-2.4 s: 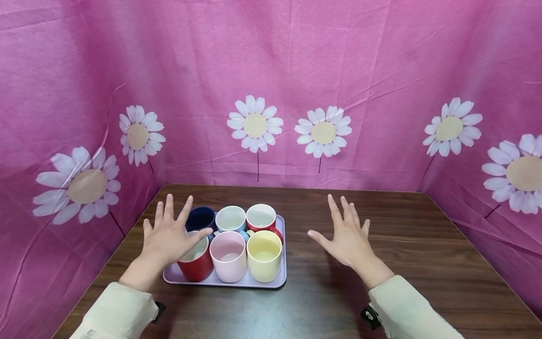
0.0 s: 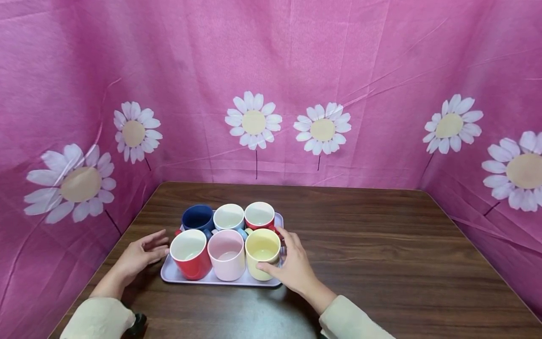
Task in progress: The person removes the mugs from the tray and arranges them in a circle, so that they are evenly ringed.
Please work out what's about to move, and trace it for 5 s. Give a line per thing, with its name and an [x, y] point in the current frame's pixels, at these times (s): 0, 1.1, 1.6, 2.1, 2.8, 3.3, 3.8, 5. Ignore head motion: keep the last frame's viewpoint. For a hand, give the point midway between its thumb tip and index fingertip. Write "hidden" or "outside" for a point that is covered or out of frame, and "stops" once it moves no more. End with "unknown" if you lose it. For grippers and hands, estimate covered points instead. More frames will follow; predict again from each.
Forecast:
yellow mug: [263, 254] [263, 255] [271, 254] [296, 259] [324, 251] [331, 233] [332, 219] [342, 208]
left hand: [169, 243] [173, 254] stops
right hand: [270, 248] [266, 251] [275, 249] [300, 254] [332, 245] [339, 227] [341, 213] [350, 202]

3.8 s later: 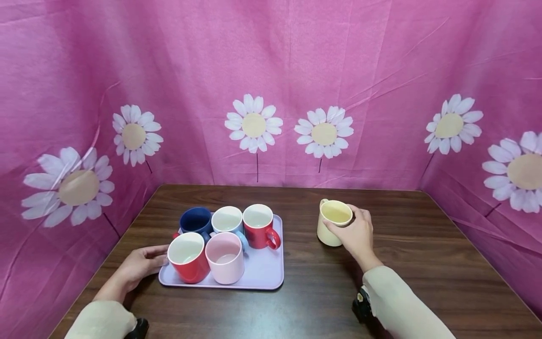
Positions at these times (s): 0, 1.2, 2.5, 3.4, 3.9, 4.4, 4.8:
yellow mug: [334, 222] [343, 210] stops
right hand: [342, 216] [351, 204] [357, 217] [319, 236] [295, 250] [270, 260] [254, 260]

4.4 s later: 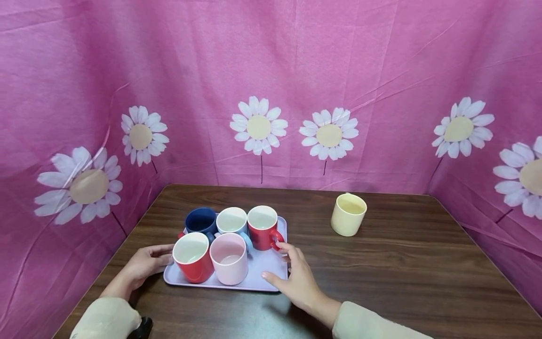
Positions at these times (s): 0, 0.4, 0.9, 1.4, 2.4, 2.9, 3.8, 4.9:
pink mug: [229, 259] [229, 259] [229, 259] [229, 259] [230, 259] [241, 259] [284, 273] [356, 266]
right hand: [273, 263] [257, 262] [243, 257] [233, 255] [233, 255] [246, 254] [290, 268] [367, 259]

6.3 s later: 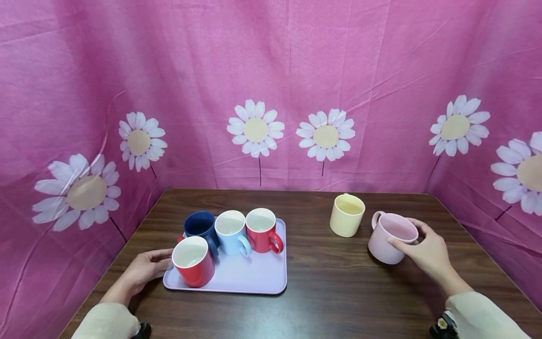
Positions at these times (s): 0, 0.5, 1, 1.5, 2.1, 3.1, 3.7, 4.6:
pink mug: [393, 238] [392, 232] [387, 228] [380, 228] stops
right hand: [406, 231] [406, 225] [399, 222] [391, 223] [389, 221] [375, 247] [330, 251] [271, 270]

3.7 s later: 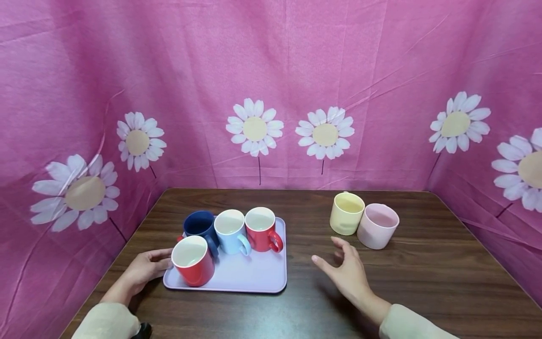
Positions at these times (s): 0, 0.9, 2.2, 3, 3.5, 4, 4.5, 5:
red mug with white inside: [192, 261] [192, 261] [192, 261] [191, 261] [190, 261] [191, 262] [193, 262] [205, 267]
right hand: [330, 250] [271, 269] [211, 266] [195, 257] [192, 259] [192, 262] [195, 260] [206, 261]

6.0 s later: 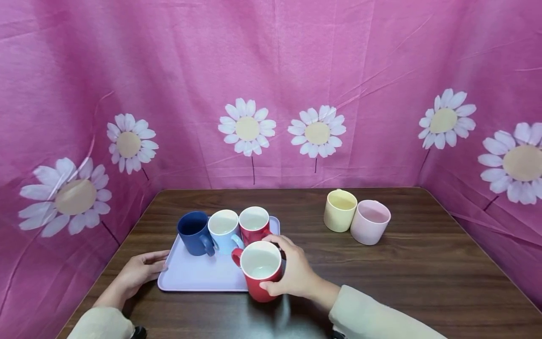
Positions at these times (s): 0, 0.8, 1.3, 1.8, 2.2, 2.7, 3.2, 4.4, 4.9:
red mug with white inside: [262, 271] [308, 256] [316, 241] [315, 228] [313, 226] [312, 222] stops
right hand: [264, 266] [313, 250] [323, 234] [322, 222] [320, 219] [320, 216] [322, 216] [332, 221] [321, 235]

